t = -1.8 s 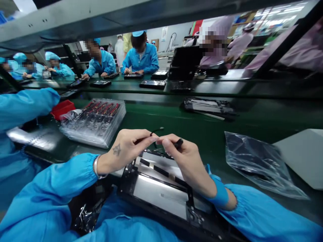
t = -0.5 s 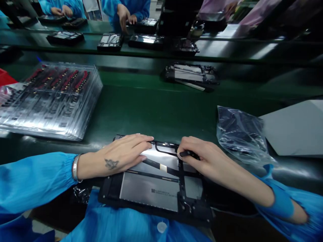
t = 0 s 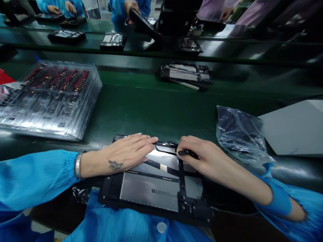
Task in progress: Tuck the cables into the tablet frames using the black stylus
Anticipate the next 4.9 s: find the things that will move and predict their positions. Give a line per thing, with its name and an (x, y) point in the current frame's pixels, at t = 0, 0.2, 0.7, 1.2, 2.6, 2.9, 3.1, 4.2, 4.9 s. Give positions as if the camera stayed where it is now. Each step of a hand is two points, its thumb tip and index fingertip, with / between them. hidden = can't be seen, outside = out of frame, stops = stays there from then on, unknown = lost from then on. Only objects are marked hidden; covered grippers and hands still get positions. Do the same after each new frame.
left hand: (148, 158)/(151, 151) (148, 155)/(151, 150) (149, 155)/(152, 149) (153, 156)/(160, 150) (148, 152)/(153, 148) (151, 154)/(155, 149) (151, 153)/(156, 148) (145, 152)/(151, 147) (150, 152)/(152, 148)

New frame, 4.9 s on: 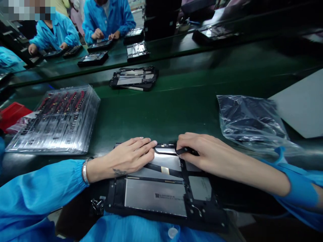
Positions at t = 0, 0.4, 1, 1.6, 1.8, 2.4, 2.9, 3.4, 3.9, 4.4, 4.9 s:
black tablet frame with silver battery: (164, 183) (164, 182) (163, 182) (161, 182) (160, 182) (159, 182) (159, 182) (153, 180) (151, 181) (158, 180) (289, 181)
black tweezer-like stylus: (185, 151) (183, 150) (192, 149) (193, 154) (192, 154) (188, 153) (185, 152) outside (160, 227) (193, 204) outside
left hand: (148, 157)/(152, 152) (145, 158)/(151, 152) (145, 157)/(154, 151) (146, 158)/(156, 150) (145, 158)/(156, 151) (146, 158)/(158, 150) (149, 158)/(161, 149) (159, 156)/(167, 150) (154, 139)/(152, 140) (160, 144)/(152, 139) (152, 139)/(156, 136)
right hand: (179, 151)/(182, 157) (179, 150)/(180, 154) (180, 150)/(182, 155) (184, 152)/(183, 156) (183, 152)/(183, 156) (183, 153)/(184, 156) (180, 151)/(184, 155) outside/(168, 210) (148, 222)/(135, 204) (178, 206)/(164, 209) (263, 186)/(278, 187)

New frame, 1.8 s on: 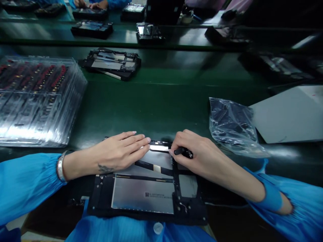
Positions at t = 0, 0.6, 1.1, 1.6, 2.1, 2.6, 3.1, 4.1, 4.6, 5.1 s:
black tablet frame with silver battery: (150, 179) (149, 180) (149, 180) (142, 177) (142, 180) (153, 182) (308, 198) (173, 157) (178, 158) (149, 179)
black tweezer-like stylus: (183, 152) (178, 151) (175, 150) outside (155, 236) (185, 205) outside (236, 158) (241, 164) outside
thin black flex cable: (159, 151) (159, 150) (160, 150) (150, 152) stops
left hand: (137, 155)/(148, 147) (137, 155)/(151, 147) (142, 155)/(155, 146) (151, 153)/(159, 147) (148, 135)/(144, 136) (165, 146)/(152, 137) (160, 140)/(159, 134) (139, 126)/(130, 144) (139, 128)/(131, 144) (137, 145)/(138, 119)

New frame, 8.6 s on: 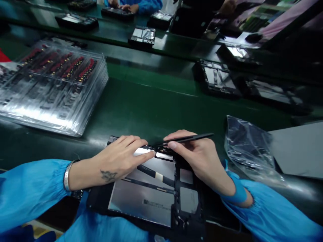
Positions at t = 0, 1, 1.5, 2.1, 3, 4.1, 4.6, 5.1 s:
black tablet frame with silver battery: (150, 186) (155, 188) (155, 188) (153, 189) (152, 188) (152, 173) (210, 188) (258, 184)
black tweezer-like stylus: (186, 139) (181, 138) (178, 140) (184, 138) (184, 148) (278, 226) (269, 204) (263, 188)
thin black flex cable: (164, 159) (163, 158) (162, 157) (162, 158) (159, 157) (161, 144) stops
left hand: (137, 155)/(153, 152) (134, 155)/(152, 152) (133, 154)/(151, 152) (135, 155)/(152, 151) (140, 148)/(154, 143) (156, 134)/(147, 134) (173, 117)/(172, 111) (182, 148)/(154, 152)
right hand: (169, 141)/(166, 142) (168, 139)/(164, 144) (165, 141)/(161, 145) (167, 139)/(164, 142) (167, 148)/(162, 148) (222, 191)/(208, 185) (226, 188)/(218, 178) unknown

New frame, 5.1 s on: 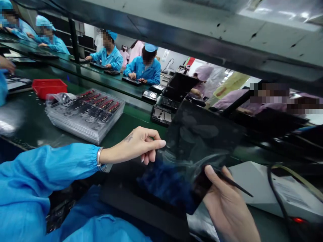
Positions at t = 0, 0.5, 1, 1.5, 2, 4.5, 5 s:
black tablet frame with silver battery: (191, 156) (175, 170) (173, 170) (192, 155) (155, 188) hidden hidden
black tweezer-like stylus: (211, 183) (211, 179) (209, 179) (235, 184) (177, 215) hidden (276, 203)
black tablet frame with silver battery: (163, 116) (163, 116) (163, 116) (163, 116) (163, 116) (147, 106) hidden
left hand: (167, 143)/(155, 149) (155, 142)/(148, 152) (154, 142)/(147, 152) (156, 146)/(150, 148) (142, 150)/(146, 146) (154, 102)/(150, 102) unknown

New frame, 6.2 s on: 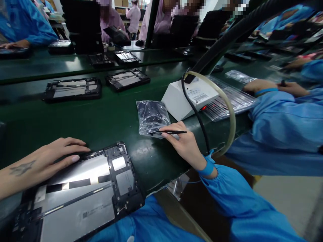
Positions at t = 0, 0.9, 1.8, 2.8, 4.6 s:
black tweezer-like stylus: (169, 132) (262, 170) outside (96, 156) hidden
black tablet frame with silver battery: (83, 195) (81, 188) (81, 188) (101, 209) (92, 188)
thin black flex cable: (154, 133) (208, 151) hidden (89, 170) hidden
left hand: (77, 154)/(89, 150) (192, 149)/(188, 149) unknown
right hand: (162, 133)/(159, 131) (242, 165)/(232, 158) outside (88, 160)/(88, 163) unknown

